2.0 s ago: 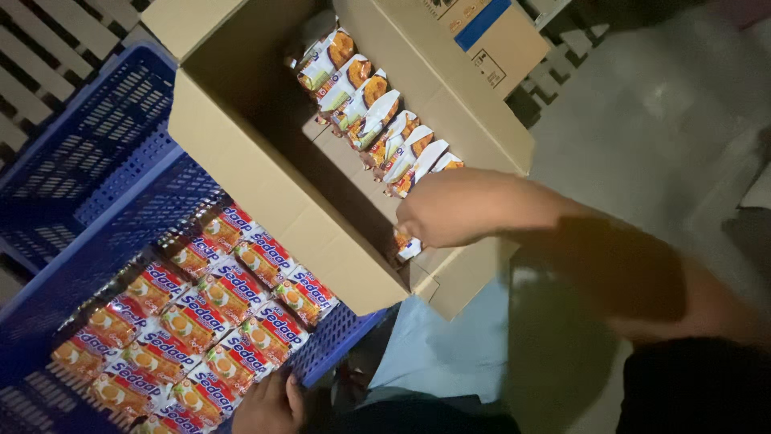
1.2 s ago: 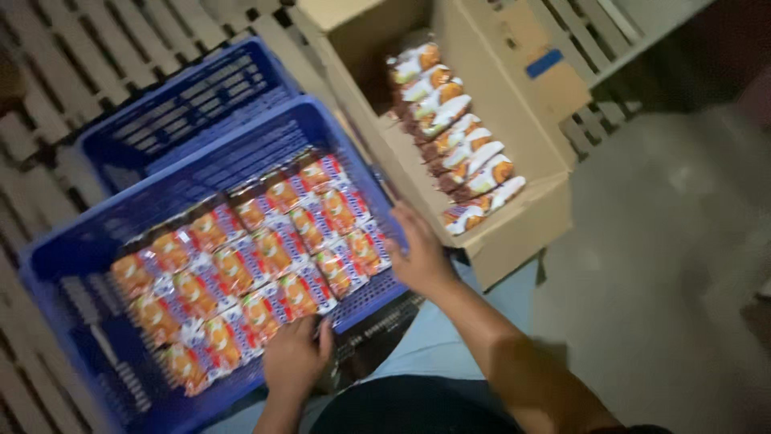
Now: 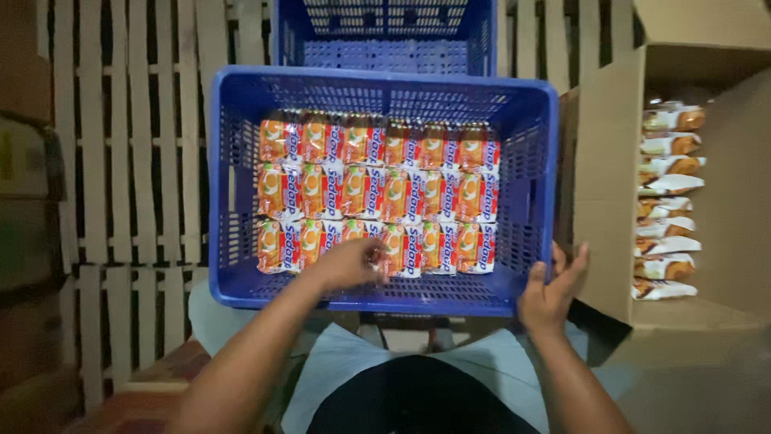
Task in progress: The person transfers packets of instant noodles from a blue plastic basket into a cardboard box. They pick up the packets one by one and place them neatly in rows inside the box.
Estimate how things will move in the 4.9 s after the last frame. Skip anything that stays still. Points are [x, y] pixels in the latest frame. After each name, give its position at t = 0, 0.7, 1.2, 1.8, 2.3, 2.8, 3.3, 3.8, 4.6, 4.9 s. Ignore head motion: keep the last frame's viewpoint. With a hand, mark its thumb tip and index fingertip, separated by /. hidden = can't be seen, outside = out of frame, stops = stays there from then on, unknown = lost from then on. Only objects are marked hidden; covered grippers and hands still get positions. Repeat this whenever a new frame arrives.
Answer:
Sedaap instant noodle packet: [402, 195] [402, 195] [412, 196] [402, 224] [382, 248] [430, 281] [624, 330] [662, 300] [610, 291] [589, 283]
left hand: [383, 284]/[385, 257] [404, 203]/[398, 195] [417, 184]/[419, 164] [403, 248]/[398, 221] [375, 238]/[370, 236] [406, 272]/[413, 276] [425, 290]/[423, 287] [422, 300]/[413, 291] [412, 298]/[404, 299] [421, 297]/[408, 302]
right hand: [539, 269]/[585, 253] [542, 269]/[587, 250] [529, 272]/[581, 254] [541, 269]/[580, 247] [497, 273]/[519, 257] [464, 316]/[437, 299] [664, 390]/[659, 323] [705, 331]/[668, 287] [613, 295]/[623, 303] [595, 290]/[587, 280]

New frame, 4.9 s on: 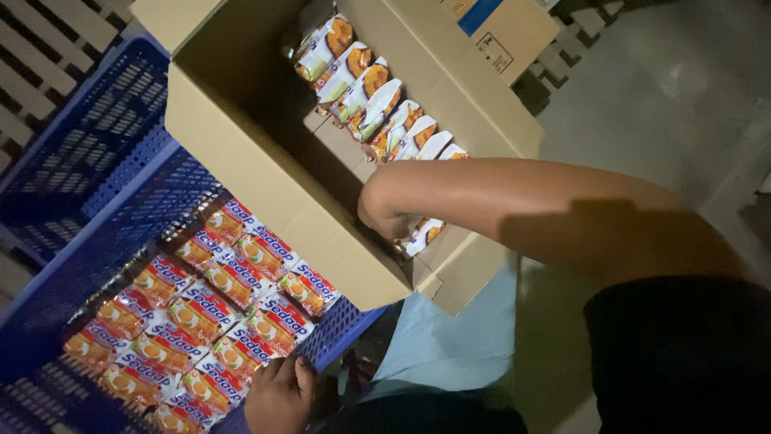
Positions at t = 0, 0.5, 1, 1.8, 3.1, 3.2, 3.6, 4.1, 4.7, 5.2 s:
Sedaap instant noodle packet: [279, 324] [279, 324] [279, 324] [279, 324] [279, 324] [279, 324] [279, 325] [227, 372] outside [308, 408]
left hand: [301, 367]/[299, 376] [301, 366]/[299, 374] [299, 363]/[299, 368] [305, 372]/[297, 361] [259, 330]/[246, 305] [269, 340]/[258, 309] [279, 340]/[267, 323] [222, 401]/[213, 376] outside outside/[288, 386]
right hand: [405, 243]/[404, 230] [407, 242]/[414, 233] [309, 373]/[287, 340] [365, 256]/[365, 235] [364, 266]/[360, 245] [363, 267]/[359, 246] [361, 268]/[357, 247] [350, 290]/[344, 273] [306, 414]/[252, 415] outside

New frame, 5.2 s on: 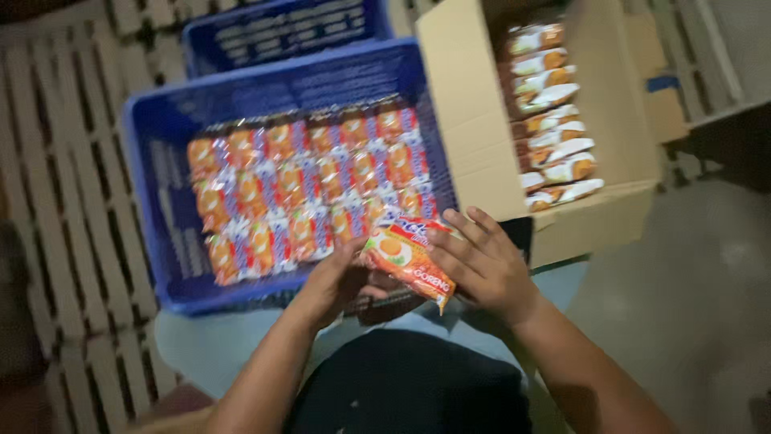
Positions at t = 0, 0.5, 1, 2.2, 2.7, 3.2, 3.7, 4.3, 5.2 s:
Sedaap instant noodle packet: [411, 254] [548, 163] [522, 148] [489, 194] [527, 163] stops
left hand: [345, 245]/[382, 246] [341, 268]/[339, 258] [332, 265]/[332, 264] [326, 269]/[324, 267] [329, 264]/[324, 271] [333, 262]/[329, 263] [351, 259]/[345, 265] [331, 238]/[329, 239] [296, 148]/[294, 123]
right hand: [434, 292]/[421, 260] [595, 198]/[573, 159] [551, 156]/[534, 147] [492, 218]/[482, 217] [508, 172]/[499, 142] [421, 237]/[405, 214] [440, 228]/[454, 200] [453, 210]/[490, 188] [470, 221]/[501, 205]

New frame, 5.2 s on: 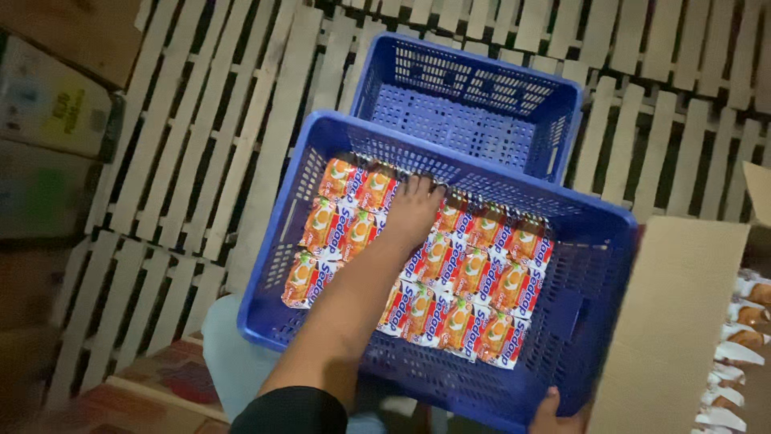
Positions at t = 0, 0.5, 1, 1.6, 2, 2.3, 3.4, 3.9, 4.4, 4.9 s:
Sedaap instant noodle packet: [417, 200] [419, 201] [422, 206] [426, 242] [415, 307] [438, 346] outside outside [705, 392] [653, 388]
left hand: [426, 216]/[439, 193] [429, 201]/[429, 196] [432, 232]/[427, 194] [420, 250]/[412, 242] [403, 316]/[398, 302] [422, 360]/[390, 320] [460, 426]/[486, 417] [407, 374]/[395, 364] [391, 360]/[387, 347] [392, 363]/[384, 351]
right hand: [554, 394]/[596, 399] [554, 386]/[556, 418] [553, 389]/[570, 408] [555, 377]/[582, 390] [535, 382]/[576, 374] [504, 433]/[518, 387] outside outside [704, 413]/[666, 366] [630, 394]/[629, 390]

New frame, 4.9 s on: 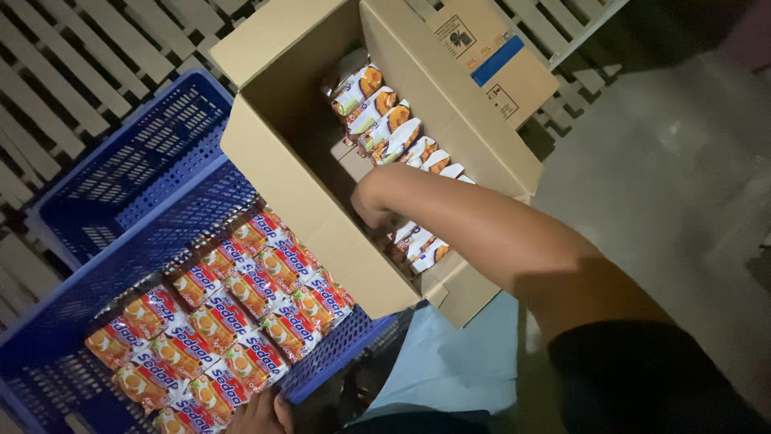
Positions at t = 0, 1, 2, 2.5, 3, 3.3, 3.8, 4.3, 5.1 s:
Sedaap instant noodle packet: [218, 323] [218, 323] [218, 323] [218, 323] [218, 323] [211, 326] [216, 371] [209, 396] [381, 283]
left hand: [280, 398]/[278, 393] [279, 395]/[276, 401] [284, 416]/[273, 426] [224, 388]/[229, 361] [223, 346]/[201, 300] [221, 349]/[205, 321] [226, 401]/[197, 390] outside/[178, 421] [251, 433]/[299, 381]
right hand: [388, 235]/[395, 228] [310, 344]/[284, 323] [375, 270]/[378, 243] [358, 283]/[358, 270] [368, 275]/[371, 271] [363, 278]/[366, 276] [363, 280]/[363, 281] [315, 357]/[293, 323] [431, 298]/[387, 279]

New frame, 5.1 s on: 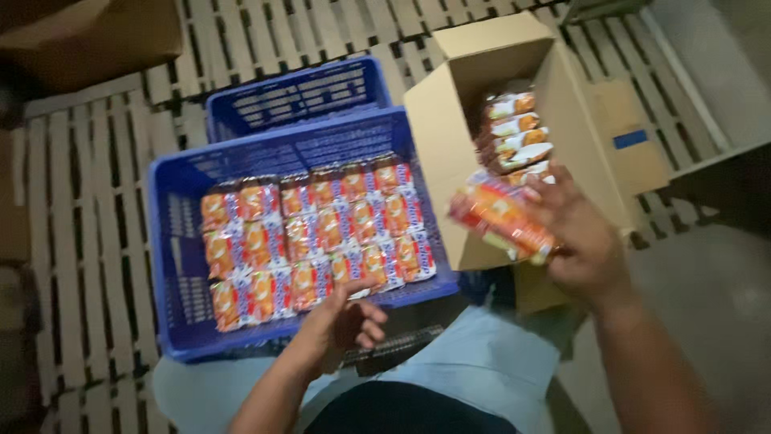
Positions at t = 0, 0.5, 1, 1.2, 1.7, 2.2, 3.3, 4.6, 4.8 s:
Sedaap instant noodle packet: [504, 218] [548, 156] [483, 182] [473, 194] [476, 211] [494, 177] [480, 194] [500, 183] [500, 183]
left hand: [342, 290]/[376, 286] [350, 308]/[339, 309] [339, 319]/[330, 322] [337, 319]/[333, 316] [337, 318]/[331, 313] [334, 318]/[332, 318] [336, 315]/[332, 315] [364, 306]/[351, 309] [361, 309]/[354, 313]
right hand: [543, 241]/[523, 205] [582, 177]/[569, 161] [518, 188]/[499, 185] [491, 213]/[467, 189] [488, 224]/[483, 209] [498, 175]/[484, 173] [492, 202]/[484, 197] [434, 251]/[446, 226] [441, 252]/[451, 226]

